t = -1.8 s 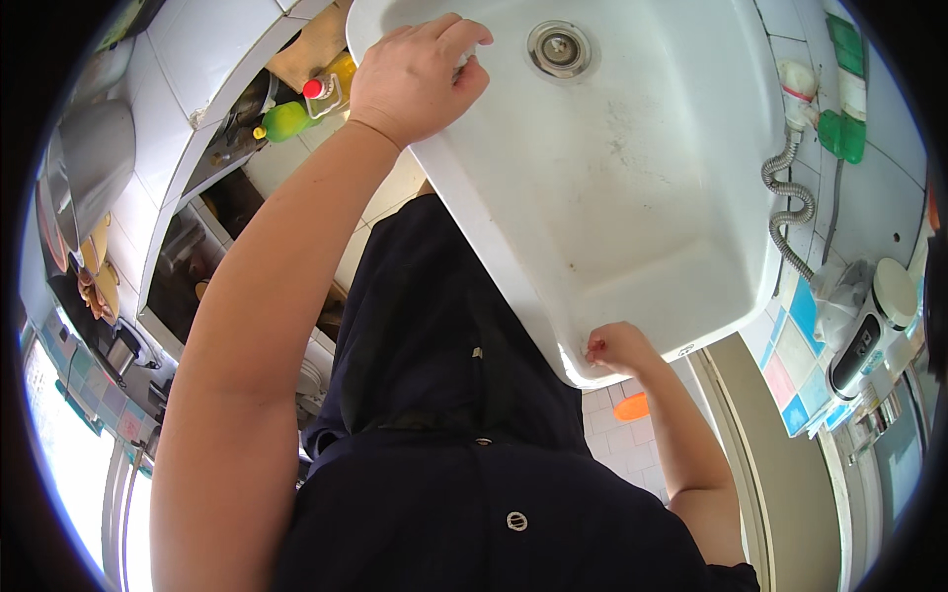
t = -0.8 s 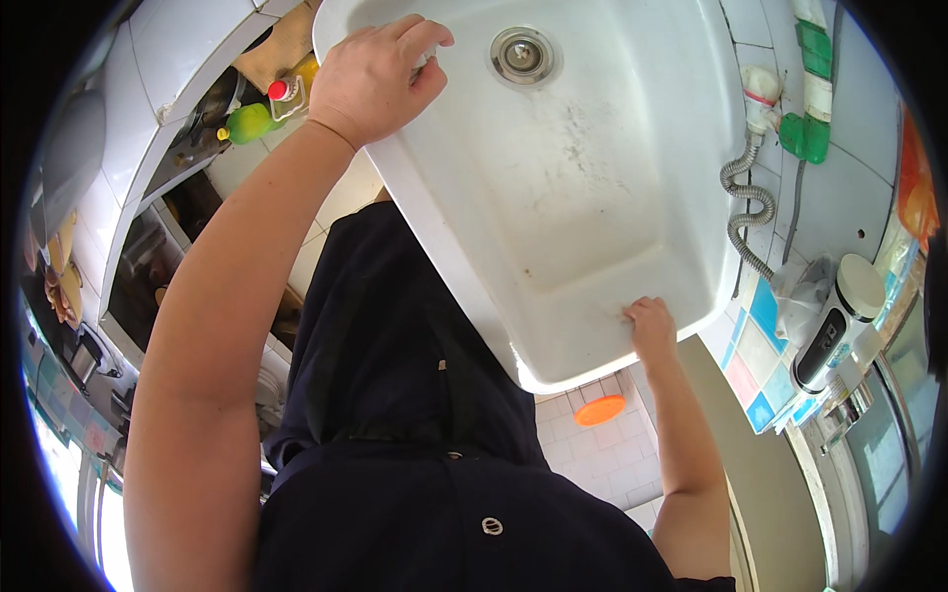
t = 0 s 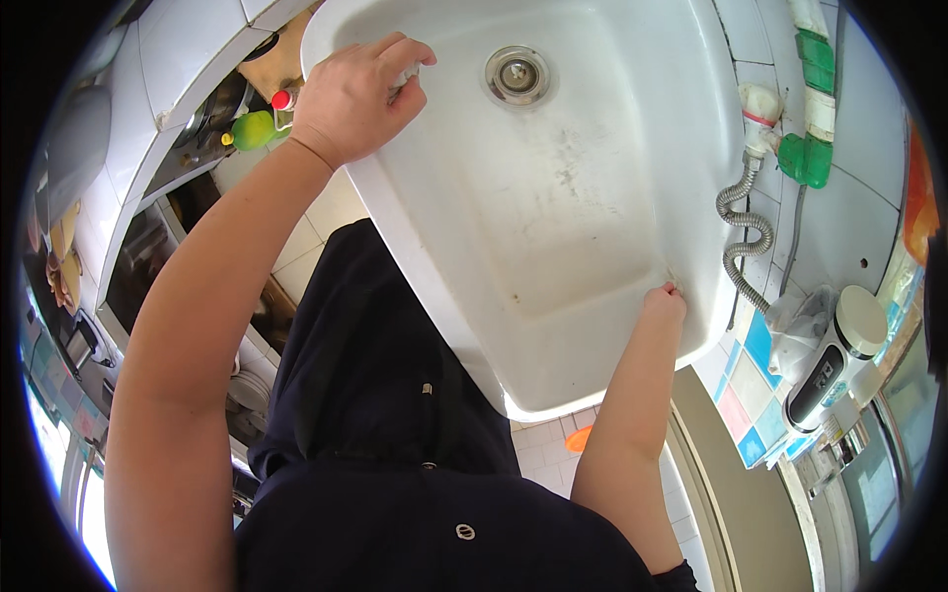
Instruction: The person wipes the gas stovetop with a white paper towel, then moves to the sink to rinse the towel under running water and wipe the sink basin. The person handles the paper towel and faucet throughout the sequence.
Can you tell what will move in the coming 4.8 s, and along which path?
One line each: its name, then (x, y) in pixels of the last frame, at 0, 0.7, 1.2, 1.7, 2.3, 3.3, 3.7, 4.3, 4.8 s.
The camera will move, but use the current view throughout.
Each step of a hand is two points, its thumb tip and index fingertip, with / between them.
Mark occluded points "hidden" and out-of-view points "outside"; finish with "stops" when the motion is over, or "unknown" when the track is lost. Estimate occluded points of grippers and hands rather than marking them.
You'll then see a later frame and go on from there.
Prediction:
crumpled white paper towel: (670, 284) (678, 292) (662, 264) (647, 257) (641, 287) (666, 243) (681, 288) (664, 262) (615, 214)
right hand: (675, 289)/(670, 285) (681, 305)/(678, 295) (682, 271)/(669, 258) (607, 254)/(645, 246) (617, 298)/(632, 293) (653, 285)/(667, 258) (651, 311)/(674, 293) (646, 293)/(661, 268) (561, 211)/(601, 211)

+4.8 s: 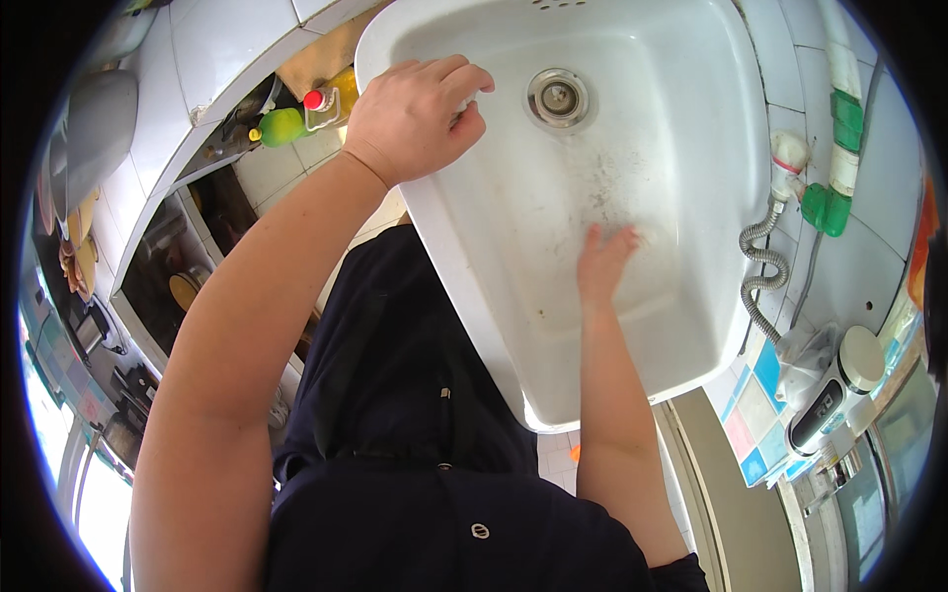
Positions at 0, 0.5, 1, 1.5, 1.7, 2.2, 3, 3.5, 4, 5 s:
crumpled white paper towel: (640, 237) (673, 247) (601, 49) (641, 61) (578, 49) (521, 253) (532, 307) (572, 267) (539, 140) (645, 74)
right hand: (589, 231)/(626, 232) (644, 227)/(673, 243) (562, 81)/(597, 62) (600, 59)/(633, 58) (535, 72)/(560, 48) (535, 290)/(520, 262) (527, 303)/(538, 303) (571, 265)/(581, 258) (537, 140)/(550, 142) (607, 98)/(635, 76)

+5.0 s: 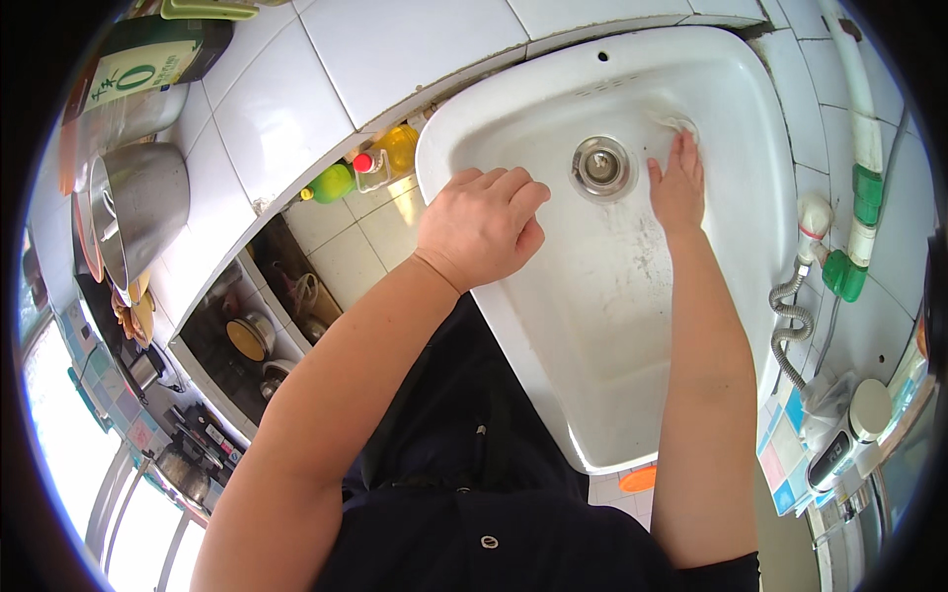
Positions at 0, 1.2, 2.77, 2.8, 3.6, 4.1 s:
crumpled white paper towel: (680, 130) (700, 141) (634, 171) (637, 172) (703, 122) (697, 121)
right hand: (646, 158)/(670, 132) (707, 183)/(701, 141) (654, 149)/(635, 159) (655, 149)/(636, 160) (703, 127)/(697, 120) (701, 120)/(694, 119)

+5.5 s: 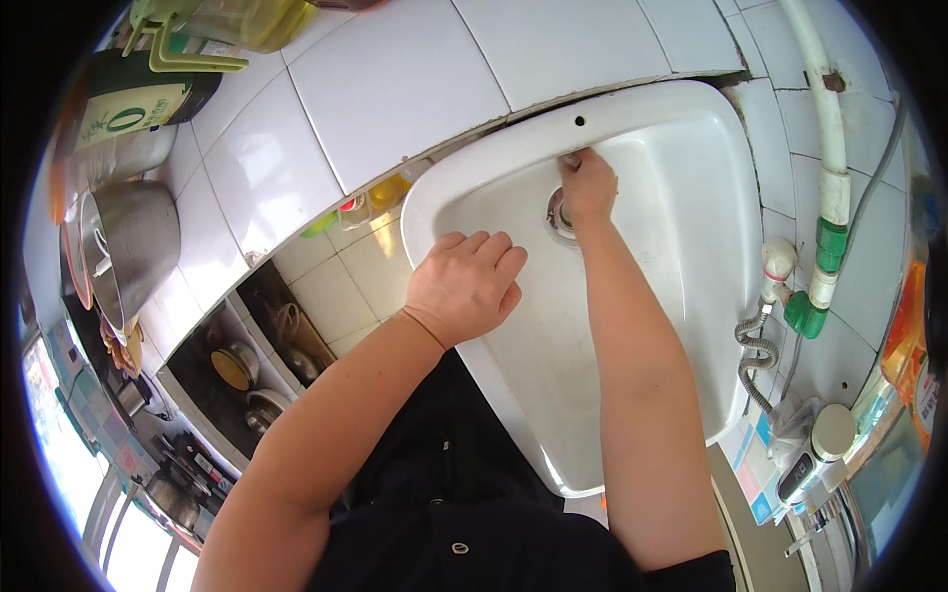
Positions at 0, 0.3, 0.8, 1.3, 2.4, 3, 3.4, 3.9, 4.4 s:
crumpled white paper towel: (572, 158) (667, 187) (591, 156) hidden (648, 93) (481, 285) (479, 316) (545, 470) hidden
left hand: (502, 279)/(510, 263) (502, 276)/(510, 263) (500, 276)/(508, 262) (506, 263)/(514, 244) (500, 262)/(513, 245) (418, 215)/(415, 189) (494, 258)/(510, 238) stops
right hand: (575, 161)/(580, 156) (645, 180)/(656, 180) (566, 172)/(590, 148) (485, 250)/(487, 233) (598, 119)/(630, 91) (476, 295)/(479, 274) (468, 312)/(493, 269) (549, 470)/(566, 442) (696, 421)/(705, 407)

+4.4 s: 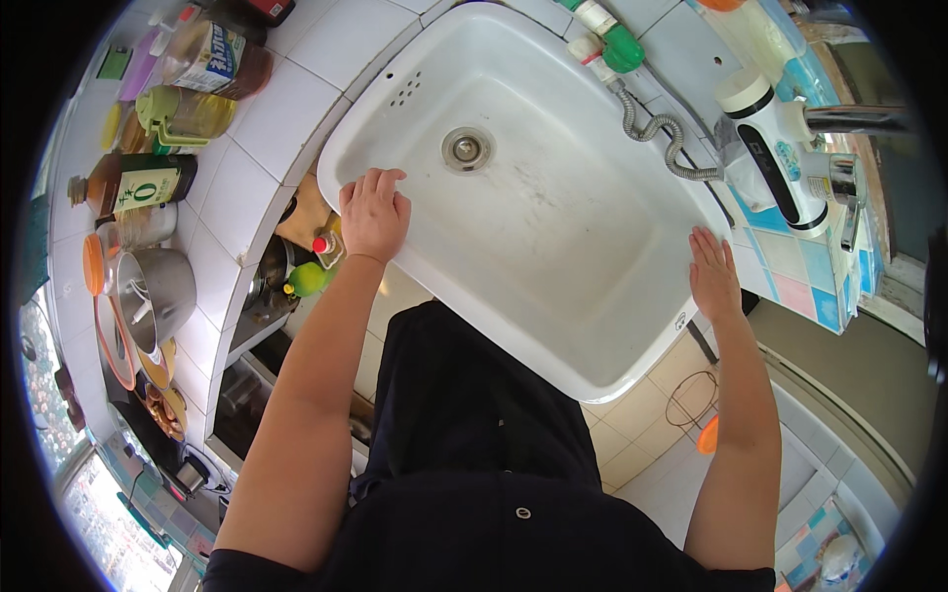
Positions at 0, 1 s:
right hand: (694, 261)/(693, 244) (606, 343)/(598, 338)

